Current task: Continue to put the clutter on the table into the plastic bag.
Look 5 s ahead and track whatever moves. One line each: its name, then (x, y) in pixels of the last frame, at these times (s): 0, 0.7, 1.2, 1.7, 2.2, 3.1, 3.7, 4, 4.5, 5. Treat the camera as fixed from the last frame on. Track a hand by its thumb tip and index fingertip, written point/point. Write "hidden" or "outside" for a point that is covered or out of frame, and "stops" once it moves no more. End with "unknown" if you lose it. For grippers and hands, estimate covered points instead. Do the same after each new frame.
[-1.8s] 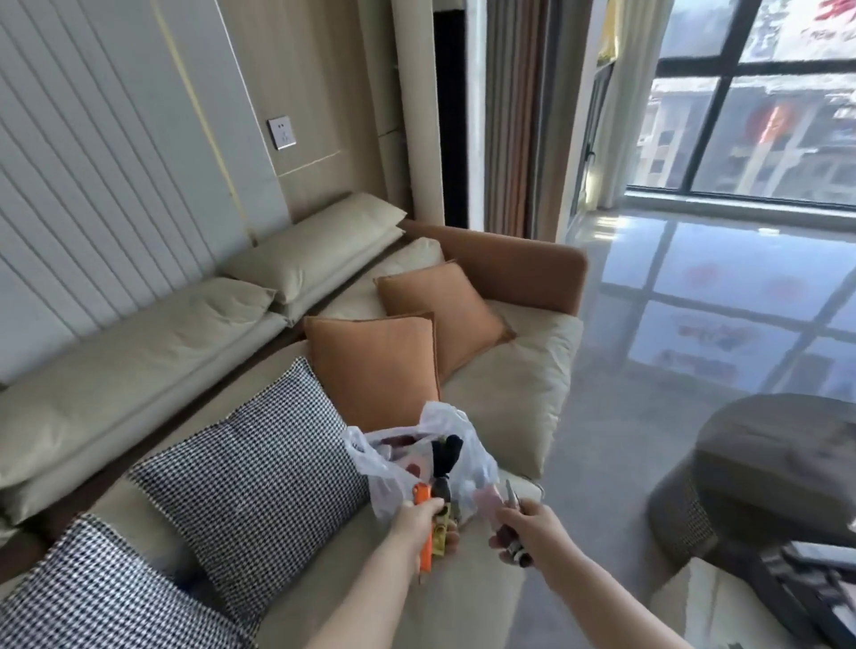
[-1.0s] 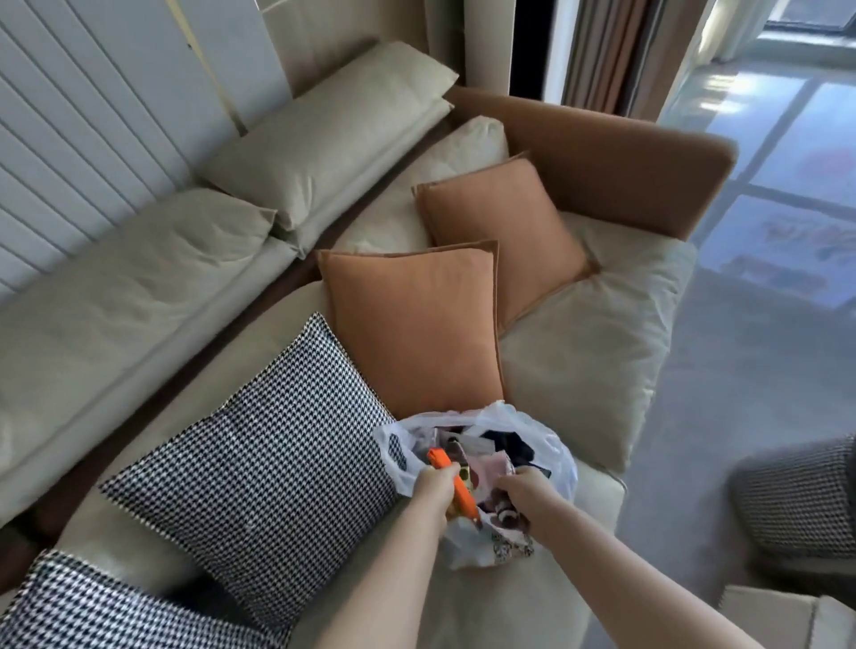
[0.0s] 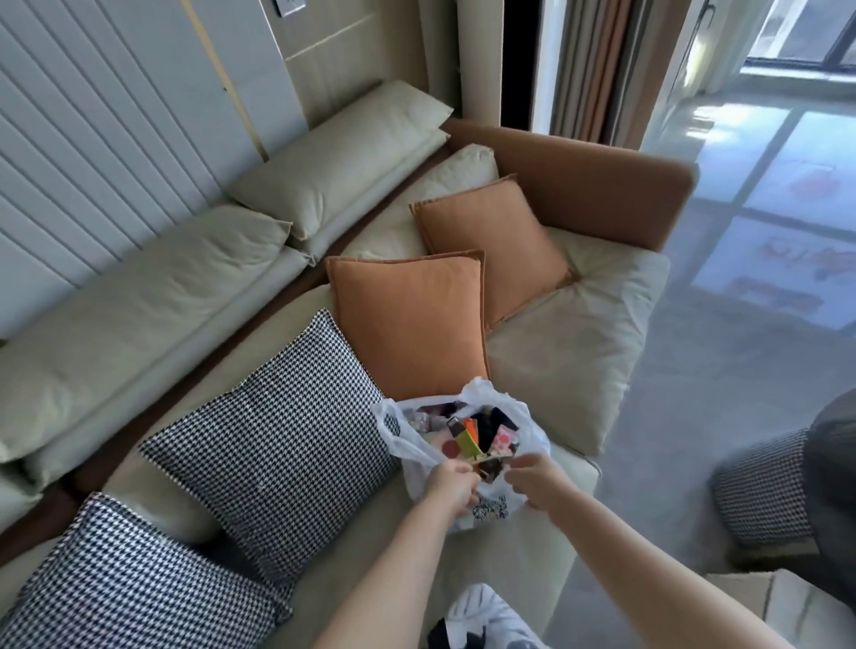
left hand: (472, 479)/(475, 469) outside outside unknown
right hand: (509, 480)/(502, 476) outside outside unknown

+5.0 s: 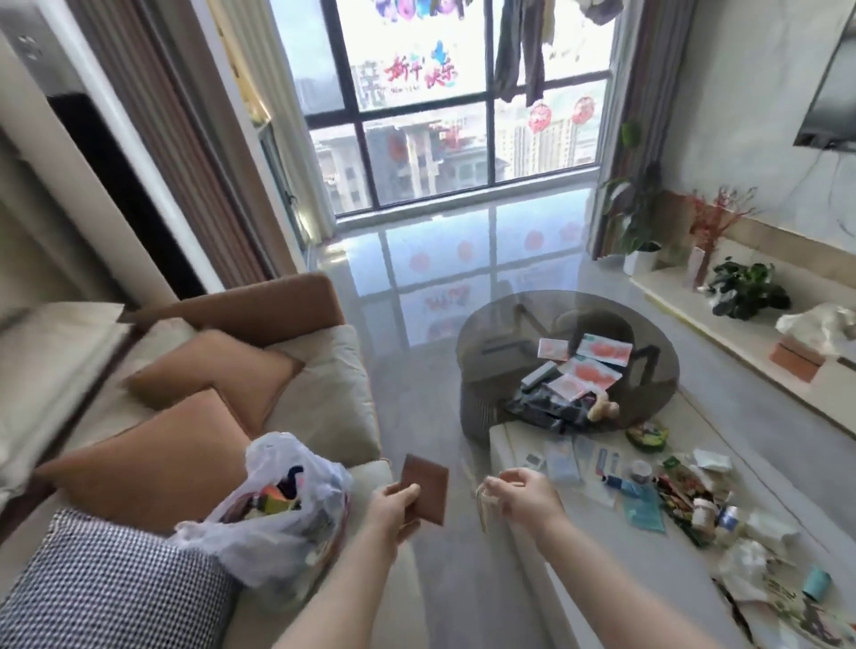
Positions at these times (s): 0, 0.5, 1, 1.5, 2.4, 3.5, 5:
brown leather wallet: (424, 488) (287, 508) (241, 491) (227, 480) (209, 475) hidden hidden
pearl hair claw clip: (477, 494) (343, 477) (282, 455) (261, 465) (258, 459) hidden hidden
left hand: (419, 491)/(415, 486) (282, 516)/(277, 514) (239, 508)/(241, 503) (230, 496)/(232, 494) (272, 484)/(277, 470) (728, 545)/(723, 548) outside
right hand: (482, 481)/(493, 480) (344, 460)/(352, 468) (287, 451)/(299, 452) (267, 456)/(272, 467) (305, 455)/(300, 458) (786, 583)/(792, 593) outside

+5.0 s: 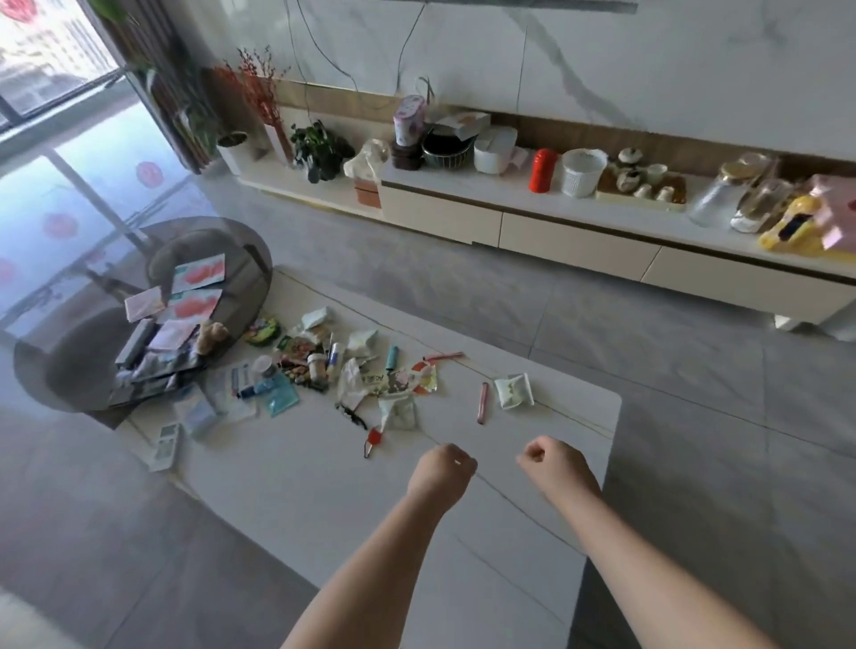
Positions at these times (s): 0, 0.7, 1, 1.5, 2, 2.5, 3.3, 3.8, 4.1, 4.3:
pink stick sachet: (483, 403) (483, 403) (482, 394) (460, 378) (441, 345) (417, 366) (384, 406) (320, 434) (242, 511) (124, 625)
pink stick sachet: (444, 356) (444, 356) (444, 356) (444, 356) (448, 351) (421, 365) (387, 406) (321, 435) (243, 514) (123, 635)
pale green soft packet: (514, 391) (514, 391) (510, 389) (487, 394) (473, 388) (474, 389) (444, 422) (397, 447) (345, 500) (274, 548)
pale green soft packet: (397, 412) (397, 412) (397, 412) (397, 412) (397, 412) (397, 412) (400, 423) (349, 450) (284, 521) (192, 615)
left hand: (469, 462)/(472, 467) (478, 399)/(474, 400) (484, 396)/(475, 394) (459, 383)/(455, 385) (442, 354)/(436, 350) (414, 370)/(414, 379) (400, 416)/(394, 418) (351, 448)/(350, 438) (290, 528)/(291, 507) (197, 628)/(199, 591)
right hand: (524, 454)/(527, 458) (502, 401)/(507, 394) (509, 390)/(520, 378) (483, 389)/(499, 378) (466, 381)/(483, 369) (468, 384)/(484, 368) (434, 417)/(449, 412) (392, 445)/(399, 436) (343, 502)/(348, 490) (268, 554)/(274, 529)

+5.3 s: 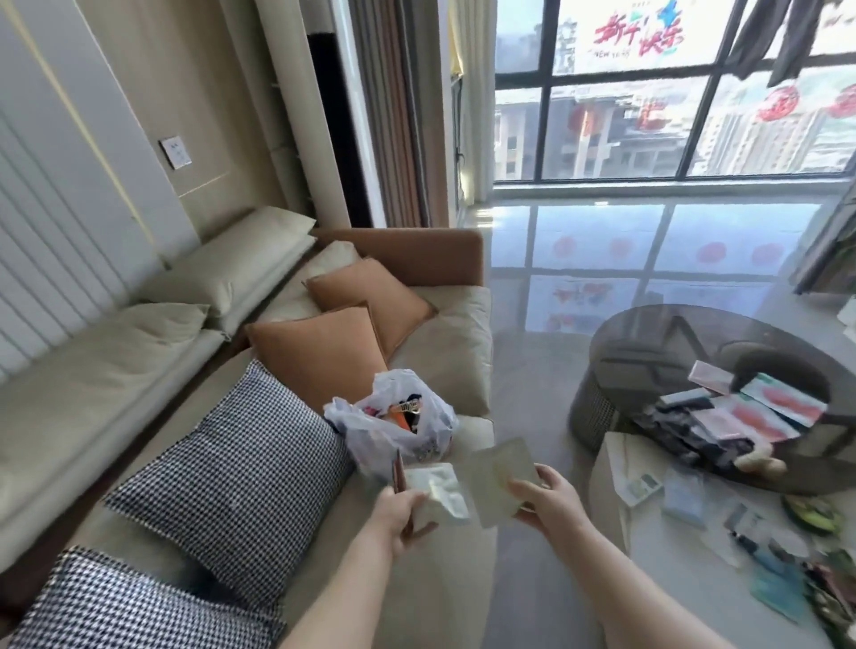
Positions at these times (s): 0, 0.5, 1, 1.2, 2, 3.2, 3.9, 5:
white plastic bag: (392, 424) (392, 424) (392, 424) (392, 424) (391, 428) (387, 415) (389, 425) (425, 398)
pink stick sachet: (397, 475) (362, 420) (344, 397) (348, 397) (370, 389) hidden hidden hidden
pink stick sachet: (401, 478) (367, 417) (347, 394) (351, 393) (370, 388) hidden hidden hidden
pale green soft packet: (502, 482) (448, 407) (407, 397) (403, 398) (396, 401) hidden hidden hidden
pale green soft packet: (436, 492) (391, 441) (372, 424) (375, 426) (389, 417) hidden hidden hidden
left hand: (427, 496)/(421, 486) (385, 423)/(382, 423) (359, 403)/(353, 404) (362, 402)/(358, 404) (372, 401)/(377, 393) (321, 379)/(324, 379) (336, 405)/(323, 399) (574, 427)/(568, 431)
right hand: (508, 485)/(511, 470) (462, 398)/(456, 391) (414, 388)/(415, 388) (412, 389)/(410, 388) (397, 374)/(401, 365) (409, 331)/(416, 342) (434, 359)/(435, 358) (599, 434)/(598, 435)

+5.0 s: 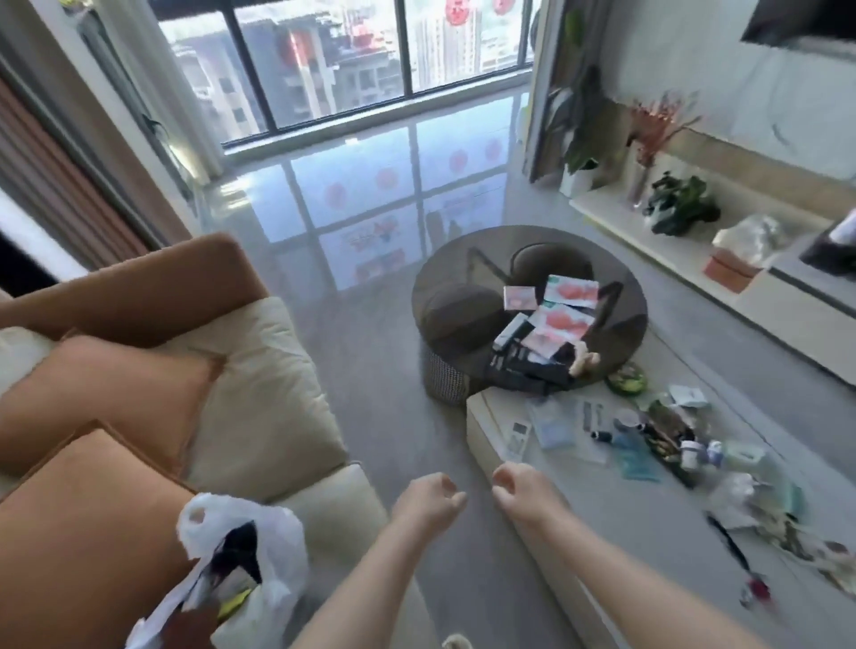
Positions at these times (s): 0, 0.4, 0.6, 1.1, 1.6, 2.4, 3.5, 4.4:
black corkscrew: (726, 538) (726, 538) (726, 538) (726, 538) (735, 544) (725, 497) (722, 483) (704, 490)
red badge reel keychain: (757, 589) (757, 589) (757, 589) (757, 589) (760, 587) (796, 548) (781, 556) hidden
teal lighter: (792, 499) (792, 499) (792, 499) (792, 499) (792, 499) (792, 499) (768, 495) (763, 501)
left hand: (464, 493)/(458, 492) (653, 514)/(639, 518) (767, 542)/(751, 547) (807, 562)/(793, 559) (738, 535)/(743, 524) (728, 501)/(723, 496) (732, 494)/(724, 495) (721, 502)/(717, 501)
right hand: (494, 485)/(490, 479) (715, 521)/(703, 515) (811, 551)/(799, 546) outside (771, 581)/(775, 581) (800, 537)/(794, 531) (794, 518)/(785, 519) (750, 498)/(767, 510)

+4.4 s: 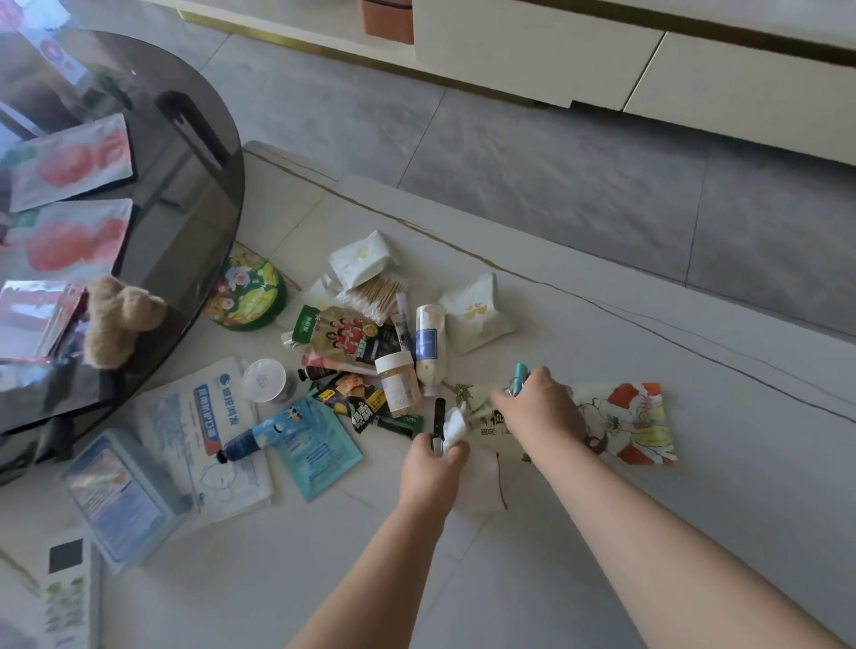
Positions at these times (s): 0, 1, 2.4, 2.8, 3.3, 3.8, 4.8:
black corkscrew: (439, 422) outside hidden hidden hidden hidden hidden
white cloth with red trim: (471, 462) outside hidden hidden hidden hidden hidden
teal lighter: (519, 380) outside hidden hidden hidden hidden hidden
small beige hair clip: (490, 400) outside hidden hidden hidden hidden hidden
left hand: (462, 438)/(455, 444) outside unknown
right hand: (502, 389)/(529, 390) outside unknown

